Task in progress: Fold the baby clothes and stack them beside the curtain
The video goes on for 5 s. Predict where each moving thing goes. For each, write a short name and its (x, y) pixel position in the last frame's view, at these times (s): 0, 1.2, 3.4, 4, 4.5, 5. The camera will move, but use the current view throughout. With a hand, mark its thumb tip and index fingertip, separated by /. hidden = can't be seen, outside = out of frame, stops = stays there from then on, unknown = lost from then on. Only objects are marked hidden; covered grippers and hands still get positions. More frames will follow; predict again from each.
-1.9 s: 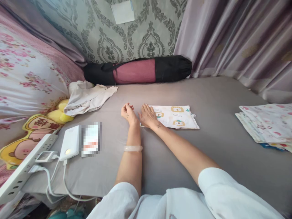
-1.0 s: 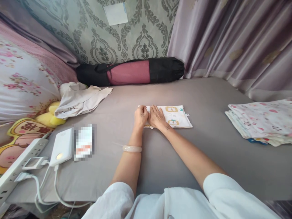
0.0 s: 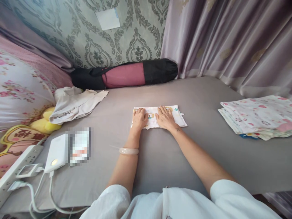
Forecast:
folded white baby garment with orange prints: (158, 116) (158, 117) (156, 117) (156, 118) (190, 110) (266, 103)
left hand: (146, 114)/(148, 111) (144, 113)/(145, 112) (136, 116)/(135, 118) (141, 113)/(136, 115) (173, 106)/(167, 108) (245, 102)/(236, 107)

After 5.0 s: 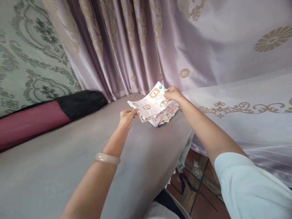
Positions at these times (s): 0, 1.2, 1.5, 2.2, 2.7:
folded white baby garment with orange prints: (151, 104) (159, 105) (160, 106) (159, 107) (161, 108)
left hand: (138, 108)/(137, 113) (155, 111)/(154, 114) (158, 114)/(157, 116) (159, 115)/(157, 118) (101, 152)/(99, 153)
right hand: (164, 93)/(164, 94) (171, 99)/(171, 98) (168, 98)/(168, 98) (164, 98)/(165, 99) (158, 102)/(160, 102)

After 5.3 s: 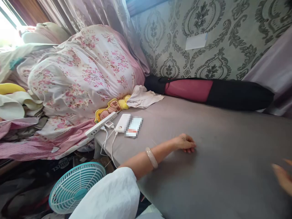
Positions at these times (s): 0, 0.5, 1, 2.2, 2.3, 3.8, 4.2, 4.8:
white long-sleeved baby shirt: (143, 97) (145, 97) (142, 98) (163, 103) (166, 105) (233, 134) (218, 148) (221, 142)
left hand: (199, 145)/(198, 147) (141, 105)/(142, 104) (131, 102)/(130, 100) (162, 98)/(162, 98) (166, 101)/(166, 101) (214, 122)/(212, 119) (212, 124)/(206, 130) (206, 117)/(204, 118)

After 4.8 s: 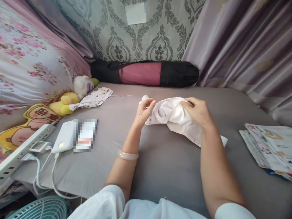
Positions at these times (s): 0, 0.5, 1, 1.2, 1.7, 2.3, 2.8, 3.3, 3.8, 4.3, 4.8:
white long-sleeved baby shirt: (176, 116) (185, 115) (181, 120) (178, 121) (178, 112) (178, 94) (183, 106) (177, 104) (188, 110) (186, 94) (180, 92)
left hand: (156, 101)/(156, 102) (172, 119)/(166, 119) (149, 104)/(149, 106) (142, 100)/(142, 101) (123, 63)/(127, 68) (131, 52)/(133, 54) (136, 61)/(130, 67) (141, 56)/(141, 65) (139, 60)/(140, 64) (137, 46)/(135, 55) unknown
right hand: (181, 103)/(180, 101) (193, 99)/(196, 105) (195, 111)/(188, 108) (198, 116)/(193, 115) (283, 73)/(258, 73) (251, 54)/(237, 66) (284, 61)/(252, 75) (277, 70)/(244, 77) (288, 64)/(249, 70) (285, 51)/(263, 58) (274, 45)/(254, 50)

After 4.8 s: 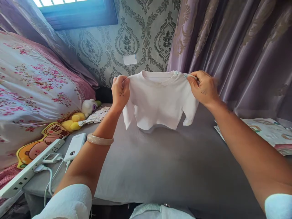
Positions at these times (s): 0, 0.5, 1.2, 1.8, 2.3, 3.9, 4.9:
white long-sleeved baby shirt: (160, 100) (158, 105) (158, 146) (157, 137) (157, 138) (156, 134) (158, 134)
right hand: (187, 77)/(186, 78) (208, 74)/(206, 70) (171, 116)/(171, 116) (168, 113)/(168, 114) (164, 112)/(164, 113) unknown

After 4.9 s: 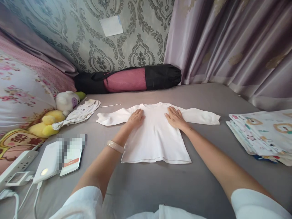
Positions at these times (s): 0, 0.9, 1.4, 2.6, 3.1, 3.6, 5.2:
left hand: (143, 116)/(143, 111) (131, 130)/(127, 136) (128, 131)/(126, 131) (138, 139)/(134, 130) (165, 127)/(166, 121) (174, 116)/(173, 109) (159, 109)/(158, 106)
right hand: (167, 113)/(168, 108) (178, 131)/(181, 133) (181, 132)/(182, 132) (190, 132)/(187, 130) (211, 118)/(208, 114) (210, 117)/(209, 116) (164, 96)/(166, 98)

